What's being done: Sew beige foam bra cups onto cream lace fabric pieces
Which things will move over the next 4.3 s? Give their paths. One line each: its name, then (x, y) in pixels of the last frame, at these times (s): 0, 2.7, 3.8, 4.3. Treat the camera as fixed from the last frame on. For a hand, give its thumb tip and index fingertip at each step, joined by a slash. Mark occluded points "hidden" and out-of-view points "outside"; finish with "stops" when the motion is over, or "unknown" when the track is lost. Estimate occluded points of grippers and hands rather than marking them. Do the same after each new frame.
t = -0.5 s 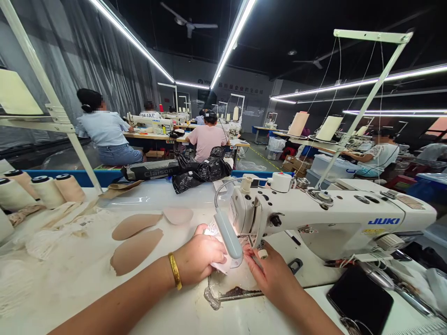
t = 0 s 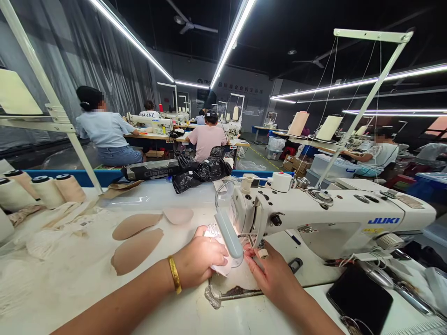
beige foam cup with cream lace: (223, 255) (212, 232) stops
beige foam bra cup: hidden (122, 269) hidden (128, 256)
left hand: (211, 264)/(222, 271) (117, 323)/(113, 291) (146, 264)/(144, 269) (146, 227)/(135, 236)
right hand: (251, 255)/(245, 256) outside/(176, 324) unknown

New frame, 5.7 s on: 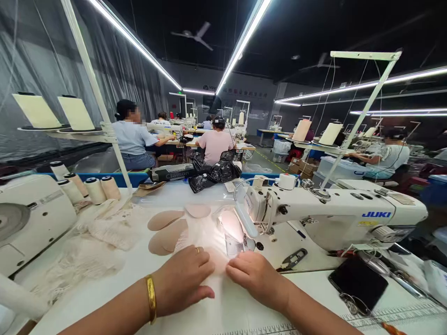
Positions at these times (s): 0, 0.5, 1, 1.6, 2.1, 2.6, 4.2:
cream lace piece: (213, 256) (231, 255) (235, 260) (240, 260) (241, 259) (241, 258) (229, 295)
beige foam bra cup: (212, 263) (225, 257) (229, 261) (240, 253) (242, 253) (243, 254) (232, 297)
left hand: (209, 277)/(205, 274) (229, 263)/(224, 269) (231, 263)/(233, 267) (239, 251)/(242, 254) (243, 248)/(240, 254) (242, 248)/(241, 253) (219, 269)/(225, 271)
right hand: (234, 265)/(232, 276) (250, 259)/(239, 267) (251, 264)/(241, 270) (254, 255)/(245, 256) (259, 253)/(249, 256) (259, 254)/(248, 255) (251, 298)/(249, 267)

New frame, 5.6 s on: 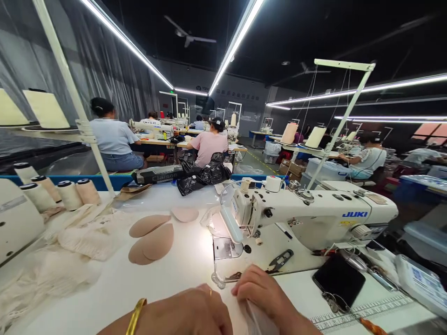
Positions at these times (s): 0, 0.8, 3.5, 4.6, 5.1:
cream lace piece: (248, 318) (229, 295) (239, 264) (233, 261) (234, 261)
beige foam bra cup: (241, 316) (230, 268) (233, 256) (235, 263) (235, 260)
left hand: outside (224, 291)/(220, 293) (228, 260)/(225, 266) (219, 261)/(230, 261) unknown
right hand: (238, 292)/(232, 297) (246, 256)/(235, 260) (255, 251)/(245, 251) (250, 257)/(238, 260) (252, 256)/(234, 245)

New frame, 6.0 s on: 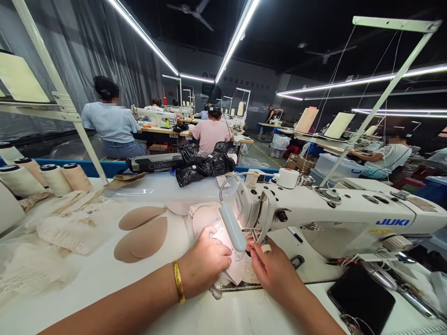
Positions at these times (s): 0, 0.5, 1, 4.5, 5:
cream lace piece: (235, 262) (229, 253) (223, 237) hidden outside
beige foam bra cup: (233, 260) (227, 247) (221, 233) hidden outside
dark metal thread snips: (295, 262) (295, 262) (295, 262) (290, 277) outside
left hand: (214, 264)/(220, 270) (223, 276)/(225, 281) unknown
right hand: (255, 249)/(246, 249) (254, 270)/(243, 278) (252, 263)/(238, 264) (301, 275)/(283, 266) outside

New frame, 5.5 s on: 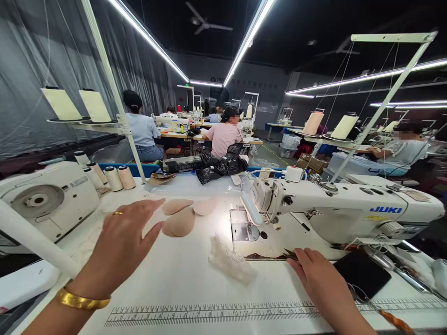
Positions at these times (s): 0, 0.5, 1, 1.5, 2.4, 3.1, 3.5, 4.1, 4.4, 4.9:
cream lace piece: (230, 261) (214, 287) (214, 292) (214, 281) (223, 275) (213, 283) (207, 287) (210, 277) (215, 269) (221, 273)
dark metal thread snips: (292, 255) (314, 265) stops
left hand: (163, 220)/(166, 204) (227, 258)/(213, 263) (214, 258)/(206, 265) (210, 241)/(200, 248) (212, 265)/(215, 273) (202, 265)/(198, 267) (214, 259)/(211, 263) (210, 243)/(204, 247) (193, 211)/(201, 207) (189, 212)/(191, 213)
right hand: (292, 256)/(292, 254) (219, 314)/(214, 306) (231, 262)/(231, 268) (233, 243)/(234, 254) (235, 245)/(233, 251) (225, 269)/(222, 260) (217, 277)/(217, 263) (226, 245)/(226, 241) (228, 247)/(228, 239) (234, 234)/(233, 239)

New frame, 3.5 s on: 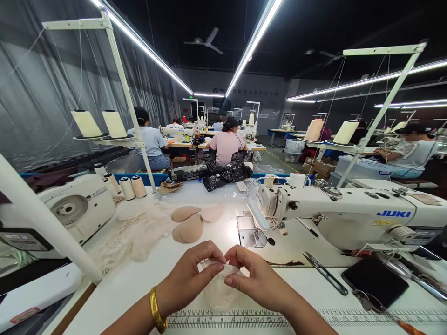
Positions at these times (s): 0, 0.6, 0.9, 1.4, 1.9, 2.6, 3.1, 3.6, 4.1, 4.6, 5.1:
cream lace piece: (220, 287) (222, 278) (225, 273) (230, 277) (243, 289) (235, 297) (228, 289) (240, 252) (241, 241) (241, 240) (250, 243)
beige foam bra cup: (190, 229) (190, 229) (192, 227) (192, 223) (236, 258) (238, 270) (231, 267) (237, 254) (245, 249) (247, 248) (252, 241)
left hand: (225, 262)/(223, 266) (221, 248)/(214, 252) (202, 217)/(209, 214) (199, 218)/(201, 219) (234, 248)/(224, 252) (237, 260)/(227, 263) (231, 263)/(228, 263) (230, 259)/(232, 267) (240, 251)/(241, 258) (249, 250)/(247, 255) (254, 238)/(254, 241)
right hand: (228, 279)/(227, 267) (235, 249)/(235, 245) (237, 252)/(237, 244) (243, 238)/(241, 244) (262, 233)/(253, 235) (252, 250)/(258, 237) (253, 265)/(244, 245) (252, 247)/(252, 260) (265, 249)/(254, 250) (265, 250)/(254, 250) (267, 247)/(260, 249)

